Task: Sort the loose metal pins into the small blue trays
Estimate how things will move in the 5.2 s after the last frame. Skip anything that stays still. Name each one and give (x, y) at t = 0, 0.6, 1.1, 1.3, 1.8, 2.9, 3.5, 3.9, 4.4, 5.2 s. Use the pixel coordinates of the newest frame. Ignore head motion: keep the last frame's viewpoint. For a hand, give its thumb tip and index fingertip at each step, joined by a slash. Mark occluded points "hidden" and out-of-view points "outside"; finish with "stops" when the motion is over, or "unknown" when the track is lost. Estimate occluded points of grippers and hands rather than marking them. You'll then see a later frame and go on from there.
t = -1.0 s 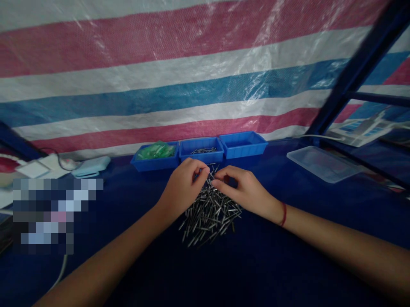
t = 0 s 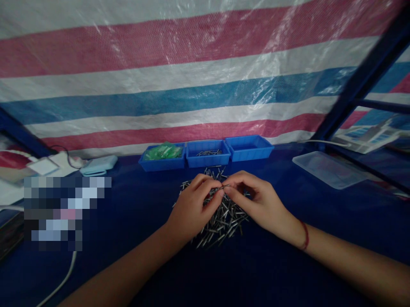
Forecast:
slim metal pin: (222, 188) (222, 189) (222, 161) (206, 141) hidden hidden hidden hidden hidden hidden
slim metal pin: hidden hidden hidden hidden hidden hidden hidden (238, 181) (226, 178) (227, 184)
left hand: (221, 192)/(223, 190) (220, 193)/(221, 192) (216, 191)/(215, 174) (211, 191)/(214, 182) (208, 189)/(212, 189) (242, 205)/(241, 207) (244, 209)/(243, 209) (236, 186)/(236, 187) (225, 181)/(223, 182) (226, 189)/(226, 188)
right hand: (226, 190)/(223, 188) (224, 195)/(219, 203) (227, 164)/(223, 165) (212, 145)/(209, 146) (235, 167)/(233, 170) (235, 174)/(234, 179) (235, 175)/(234, 180) (238, 174)/(235, 178) (230, 182)/(227, 187) (232, 188)/(227, 186)

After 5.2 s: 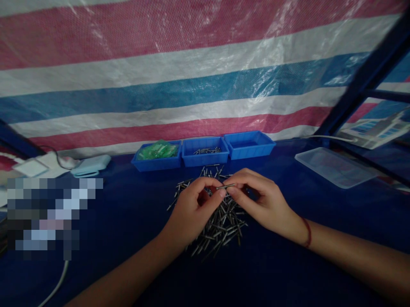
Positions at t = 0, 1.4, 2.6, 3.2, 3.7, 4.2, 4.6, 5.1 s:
slim metal pin: (225, 187) (206, 142) hidden hidden hidden hidden hidden hidden
slim metal pin: hidden hidden hidden hidden hidden (218, 183) (225, 189) (225, 189)
left hand: (223, 192)/(223, 190) (212, 187)/(211, 173) (227, 206)/(230, 203) (225, 202)/(227, 197) (230, 202)/(222, 200) (217, 187)/(218, 189) (222, 192)/(223, 191) (222, 194)/(224, 190)
right hand: (230, 191)/(224, 189) (213, 147)/(206, 144) (243, 169)/(236, 166) (243, 171)/(235, 167) (241, 175)/(231, 174) (236, 185)/(226, 183) (229, 191)/(227, 191) (231, 191)/(229, 187)

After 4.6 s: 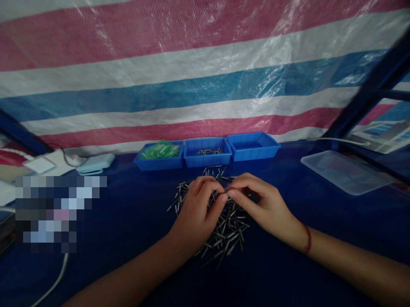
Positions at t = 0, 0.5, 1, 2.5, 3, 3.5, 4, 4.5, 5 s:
slim metal pin: hidden hidden hidden hidden (225, 190) (229, 195) (228, 196) (229, 195) (230, 198)
left hand: (222, 195)/(224, 194) (223, 197)/(225, 193) (224, 197)/(224, 194) (225, 202)/(223, 203) (221, 193)/(223, 194) (229, 201)/(231, 198) (227, 199)/(228, 195) (227, 197)/(229, 195) (231, 201)/(229, 198)
right hand: (229, 194)/(228, 194) (232, 195)/(230, 190) (231, 197)/(223, 196) (244, 173)/(239, 171) (237, 193)/(231, 189) (234, 199)/(231, 200) (235, 199)/(231, 198) (234, 198)/(229, 196) (232, 206)/(225, 204)

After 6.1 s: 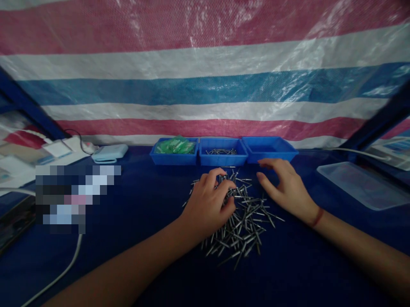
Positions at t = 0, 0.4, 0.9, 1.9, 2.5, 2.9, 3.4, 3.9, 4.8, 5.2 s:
slim metal pin: hidden hidden hidden (249, 193) (250, 194) (252, 197) (250, 171) hidden hidden hidden
left hand: (229, 198)/(235, 188) (238, 207)/(235, 206) (242, 200)/(244, 200) (245, 198)/(249, 195) (246, 197)/(249, 195) (251, 200)/(252, 196) (241, 194)/(240, 180) (231, 193)/(236, 191) (245, 205)/(245, 207) (240, 196)/(238, 198)
right hand: (257, 171)/(255, 162) (259, 173)/(257, 163) (258, 181)/(254, 172) (255, 197)/(251, 193) (257, 198)/(253, 194) (255, 200)/(250, 196) (257, 177)/(250, 175) (229, 148)/(227, 149) (252, 176)/(247, 176) (252, 181)/(247, 182)

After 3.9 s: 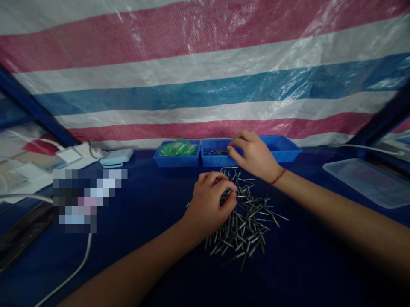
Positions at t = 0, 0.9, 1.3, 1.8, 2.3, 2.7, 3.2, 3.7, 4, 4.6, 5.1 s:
slim metal pin: hidden hidden hidden (242, 194) (251, 189) (252, 191) (250, 188) (247, 188) (248, 190) hidden hidden
left hand: (233, 192)/(237, 191) (247, 204)/(248, 207) (242, 196)/(241, 198) (240, 191)/(239, 190) (249, 191)/(249, 187) (249, 194)/(252, 189) (244, 190)/(249, 185) (239, 188)/(244, 185) (241, 190)/(244, 189) (241, 189)/(241, 178) (214, 172)/(219, 170)
right hand: (230, 148)/(228, 149) (253, 175)/(249, 175) (253, 180)/(248, 182) (247, 198)/(243, 199) (252, 196)/(245, 195) (253, 200)/(247, 202) (253, 193)/(251, 190) (254, 195)/(250, 189) (254, 197)/(250, 193) (225, 132)/(228, 141) (264, 169)/(258, 174)

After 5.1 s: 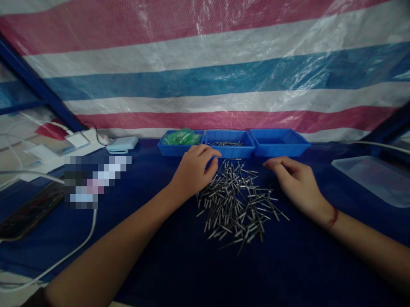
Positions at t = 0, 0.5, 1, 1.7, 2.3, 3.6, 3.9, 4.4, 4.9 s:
slim metal pin: hidden hidden hidden hidden (249, 173) (248, 176) (251, 178) (251, 158) hidden
left hand: (216, 161)/(221, 159) (235, 177)/(239, 170) (230, 178)/(232, 178) (234, 181)/(234, 180) (246, 174)/(246, 173) (245, 181)/(247, 177) (251, 181)/(249, 176) (243, 176)/(240, 165) (242, 186)/(242, 176)
right hand: (268, 160)/(262, 165) (263, 163)/(257, 167) (262, 164)/(256, 169) (262, 164)/(256, 169) (253, 182)/(250, 183) (254, 178)/(252, 177) (252, 182)/(249, 180) (256, 157)/(253, 164) (228, 144)/(228, 144)

